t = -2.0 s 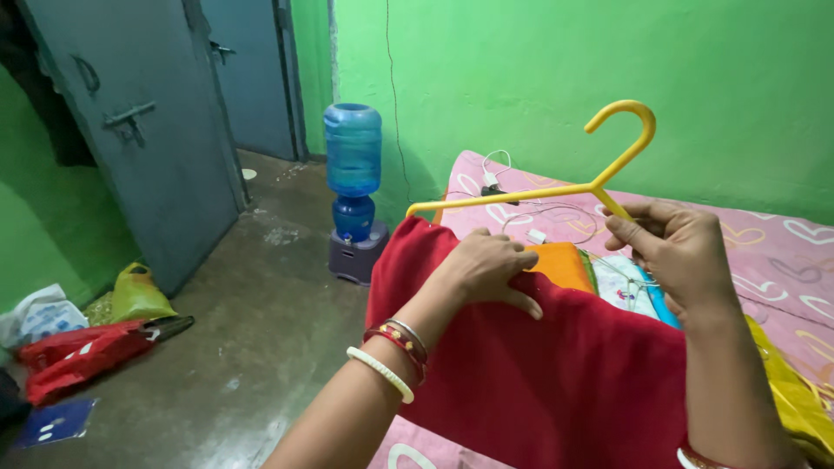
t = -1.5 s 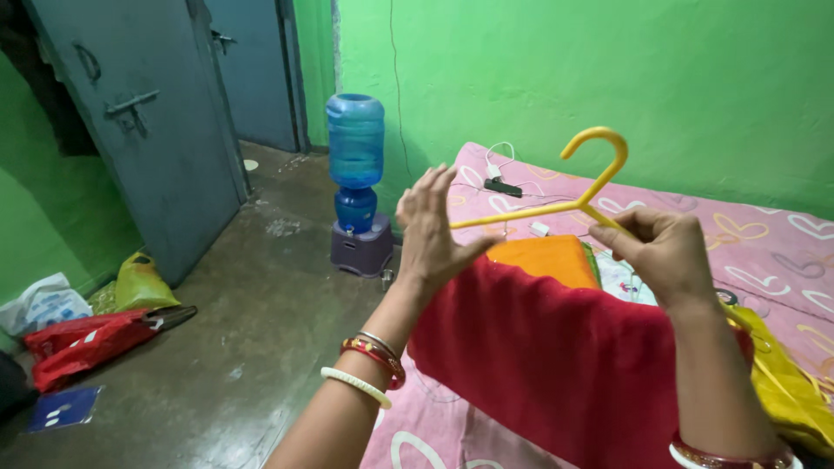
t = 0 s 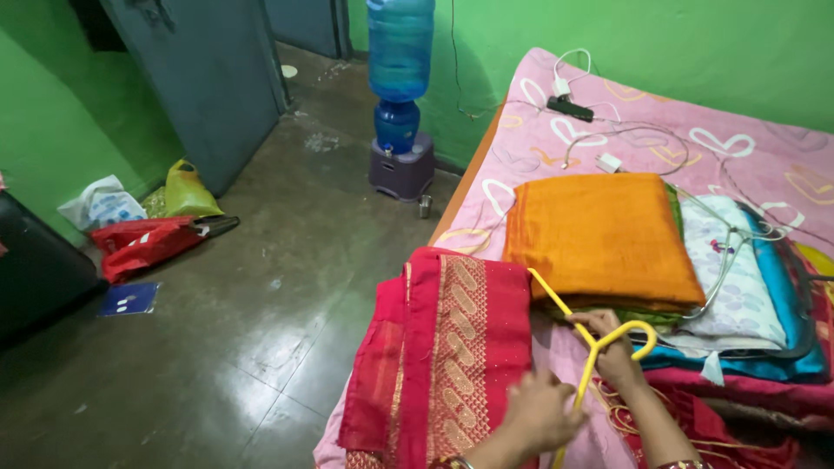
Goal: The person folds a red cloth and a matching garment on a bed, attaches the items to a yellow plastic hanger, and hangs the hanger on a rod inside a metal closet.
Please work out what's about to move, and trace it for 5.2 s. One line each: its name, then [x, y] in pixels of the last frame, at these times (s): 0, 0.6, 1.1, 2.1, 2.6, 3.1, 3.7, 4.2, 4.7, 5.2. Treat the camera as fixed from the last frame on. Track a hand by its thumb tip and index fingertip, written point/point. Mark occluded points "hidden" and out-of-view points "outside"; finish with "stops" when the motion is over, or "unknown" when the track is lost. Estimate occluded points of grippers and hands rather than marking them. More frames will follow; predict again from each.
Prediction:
yellow plastic hanger: [596, 347] [579, 364] stops
red blouse with gold strings: [697, 436] [697, 436] [697, 436] [697, 436] outside outside outside outside outside outside
left hand: [584, 415]/[569, 384] [438, 353]/[391, 323] [423, 328]/[392, 290] [569, 419]/[564, 372] [641, 459]/[608, 424] outside/[595, 439] outside outside/[723, 366] outside outside
right hand: [580, 334]/[577, 314] [533, 312]/[535, 302] [474, 362]/[497, 326] [602, 416]/[610, 401] [672, 468]/[676, 438] outside [689, 464]/[711, 426] outside/[747, 437] outside outside

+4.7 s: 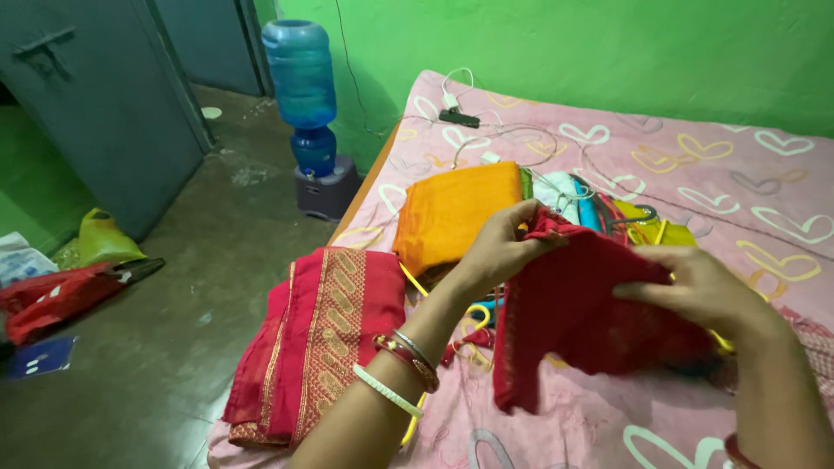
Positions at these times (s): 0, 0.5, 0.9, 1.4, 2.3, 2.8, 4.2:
red saree with gold border: [319, 341] [319, 341] [319, 341] [319, 341] [319, 341] [328, 344] [374, 334]
red blouse with gold strings: [586, 306] [583, 292] [503, 296] [516, 352] [370, 274] [248, 267] [217, 297]
left hand: [567, 241]/[554, 232] [556, 231]/[553, 217] [517, 220]/[545, 230] [509, 249]/[555, 218] [371, 257]/[373, 236] [241, 247]/[252, 223] [219, 282]/[232, 269]
right hand: [615, 291]/[611, 270] [643, 285]/[641, 267] [615, 339]/[595, 318] [521, 310]/[512, 295] [380, 237]/[377, 226] [301, 270]/[300, 248] [339, 309]/[339, 310]

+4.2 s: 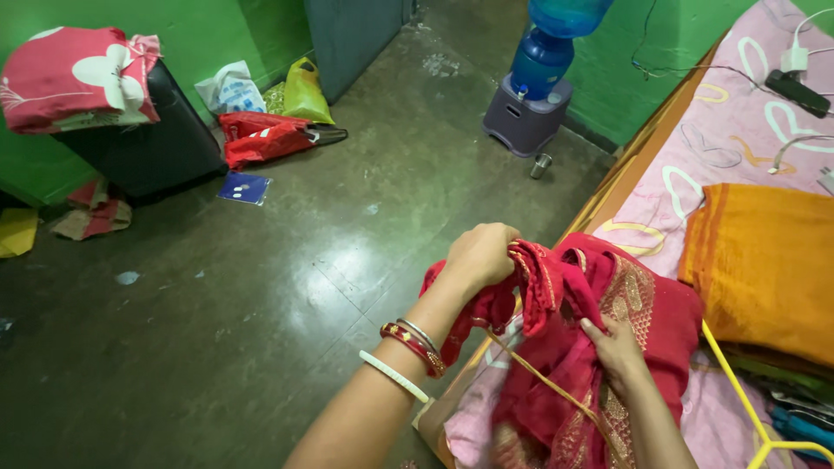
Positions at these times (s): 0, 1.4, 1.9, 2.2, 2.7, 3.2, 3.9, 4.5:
red saree with gold border: [599, 358] [600, 372] [715, 412] [678, 404] [652, 370] [623, 382] [673, 403] [752, 439]
red blouse with gold strings: [508, 289] [553, 297] [613, 309] [595, 316] [573, 327] [581, 325] [600, 332] [686, 330]
left hand: [503, 262]/[516, 247] [541, 259]/[552, 246] [608, 271]/[633, 262] [593, 291]/[594, 289] [558, 310]/[560, 300] [569, 310]/[574, 302] [585, 316]/[586, 306] [705, 293]/[717, 291]
right hand: [583, 322]/[576, 318] [592, 333]/[604, 296] [802, 399]/[797, 379] [717, 375]/[723, 348] [553, 347]/[606, 311] [601, 350]/[610, 328] [773, 401]/[769, 378] [700, 428]/[705, 365]

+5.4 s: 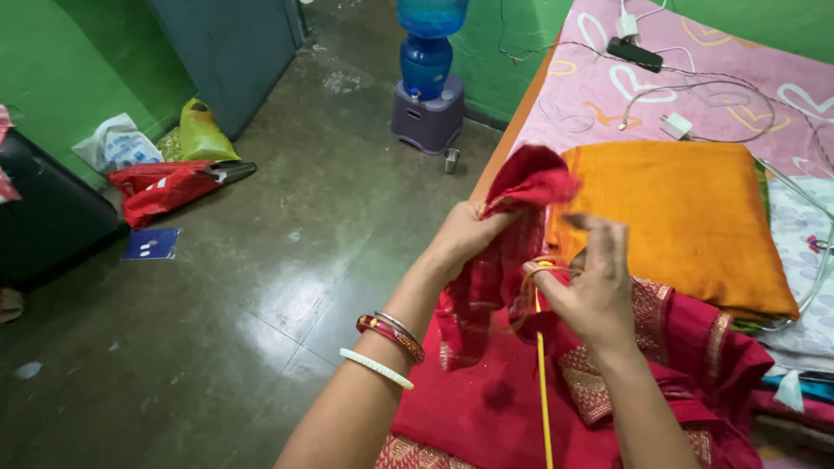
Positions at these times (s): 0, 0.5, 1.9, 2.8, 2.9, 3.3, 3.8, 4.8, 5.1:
red blouse with gold strings: [502, 254] [508, 304] [477, 231] [509, 345] [518, 354] [506, 339] [511, 347] [494, 356] [492, 356]
left hand: [518, 212]/[522, 215] [533, 288]/[540, 285] [499, 196]/[495, 198] [518, 250]/[513, 265] [525, 290]/[519, 286] [555, 385]/[564, 326] [560, 413]/[552, 376] [549, 386]/[547, 330] [551, 381]/[549, 323]
right hand: [532, 267]/[568, 220] [556, 285]/[532, 226] [539, 259]/[539, 227] [549, 328]/[546, 320] [569, 342]/[568, 336] [569, 385]/[572, 370] [607, 355]/[598, 313] [570, 359]/[569, 348] [557, 364]/[554, 345]

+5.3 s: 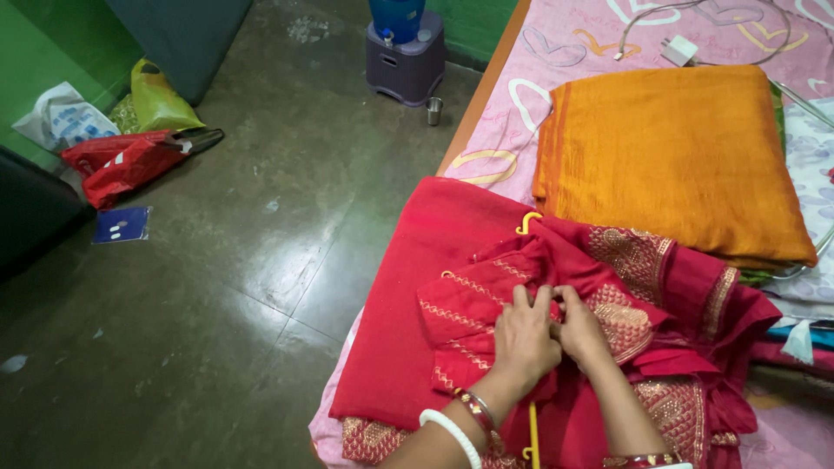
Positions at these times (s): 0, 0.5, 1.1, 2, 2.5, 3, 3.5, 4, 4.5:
red blouse with gold strings: [482, 319] [488, 314] [491, 312] [508, 326] [509, 323] [513, 331] [527, 333] [517, 334] [503, 327]
left hand: [549, 340]/[547, 292] [541, 396]/[517, 381] [536, 354]/[522, 281] [495, 279]/[504, 289] [513, 296]/[505, 301] [498, 297]/[526, 304] [515, 306]/[533, 311] [516, 292]/[534, 292] [473, 284]/[474, 290]
right hand: [546, 319]/[556, 292] [564, 306]/[562, 294] [564, 317]/[564, 287] [542, 286]/[548, 300] [525, 308]/[543, 304] [543, 297]/[532, 305] [568, 280]/[537, 280] [569, 278]/[540, 276] [556, 289]/[552, 278]

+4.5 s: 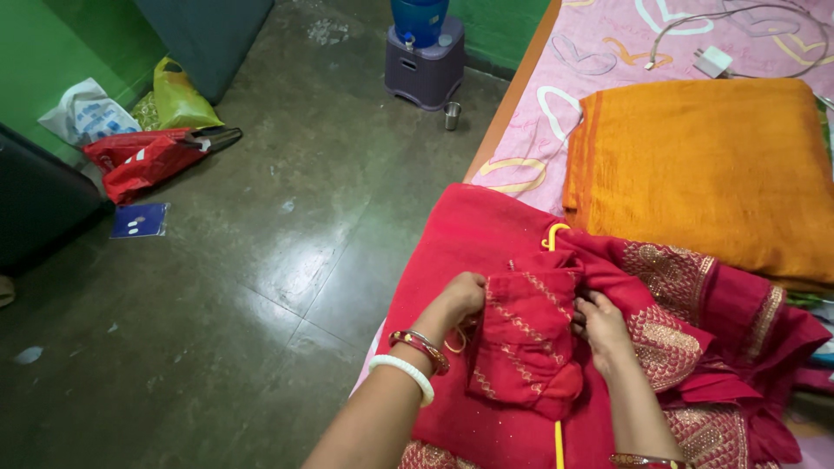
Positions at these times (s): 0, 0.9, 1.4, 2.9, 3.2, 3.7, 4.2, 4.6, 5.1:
red saree with gold border: [586, 345] [586, 345] [586, 345] [617, 342] [637, 346] [558, 333] [462, 315] [470, 319] [460, 326]
red blouse with gold strings: [528, 339] [520, 336] [509, 322] [509, 322] [509, 322] [509, 322] hidden hidden hidden
left hand: [495, 293]/[495, 299] [541, 300]/[546, 258] [557, 341]/[570, 289] [653, 339]/[689, 277] [652, 325]/[682, 260] [575, 267]/[572, 213] [433, 267]/[466, 272] [411, 235]/[432, 241] [471, 278]/[443, 235]
right hand: [580, 302]/[575, 290] [561, 289]/[580, 261] [595, 367]/[637, 299] [684, 330]/[769, 297] [707, 311]/[702, 291] [641, 254]/[623, 252] [537, 233]/[530, 218] [523, 291]/[538, 287] [533, 384]/[522, 311]

